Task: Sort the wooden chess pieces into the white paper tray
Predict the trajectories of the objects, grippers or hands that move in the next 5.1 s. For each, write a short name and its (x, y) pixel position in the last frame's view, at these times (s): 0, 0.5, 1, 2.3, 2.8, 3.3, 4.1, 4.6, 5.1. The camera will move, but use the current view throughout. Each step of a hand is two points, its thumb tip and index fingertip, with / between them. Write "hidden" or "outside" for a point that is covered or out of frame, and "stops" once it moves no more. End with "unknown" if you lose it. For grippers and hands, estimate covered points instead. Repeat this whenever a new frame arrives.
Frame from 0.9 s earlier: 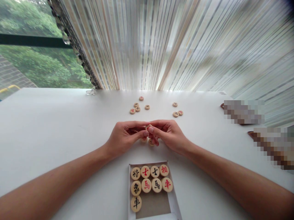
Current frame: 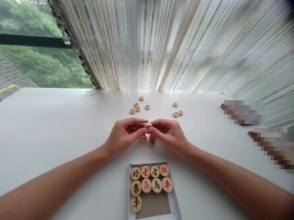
round wooden chess piece: (148, 126) (149, 126) (148, 127) (149, 133) (149, 134) (149, 133) stops
left hand: (149, 132)/(150, 123) (149, 129)/(147, 123) (150, 132)/(150, 127) (152, 139)/(153, 128) (151, 140)/(153, 130) (152, 140)/(154, 127) (150, 134)/(152, 126) (150, 132)/(151, 126) (148, 134)/(146, 121)
right hand: (146, 133)/(145, 128) (147, 133)/(146, 123) (147, 129)/(147, 132) (147, 133)/(151, 139) (144, 140)/(150, 139) (149, 131)/(151, 138) (146, 136)/(147, 136) (147, 133)/(146, 130) (149, 135)/(148, 131)

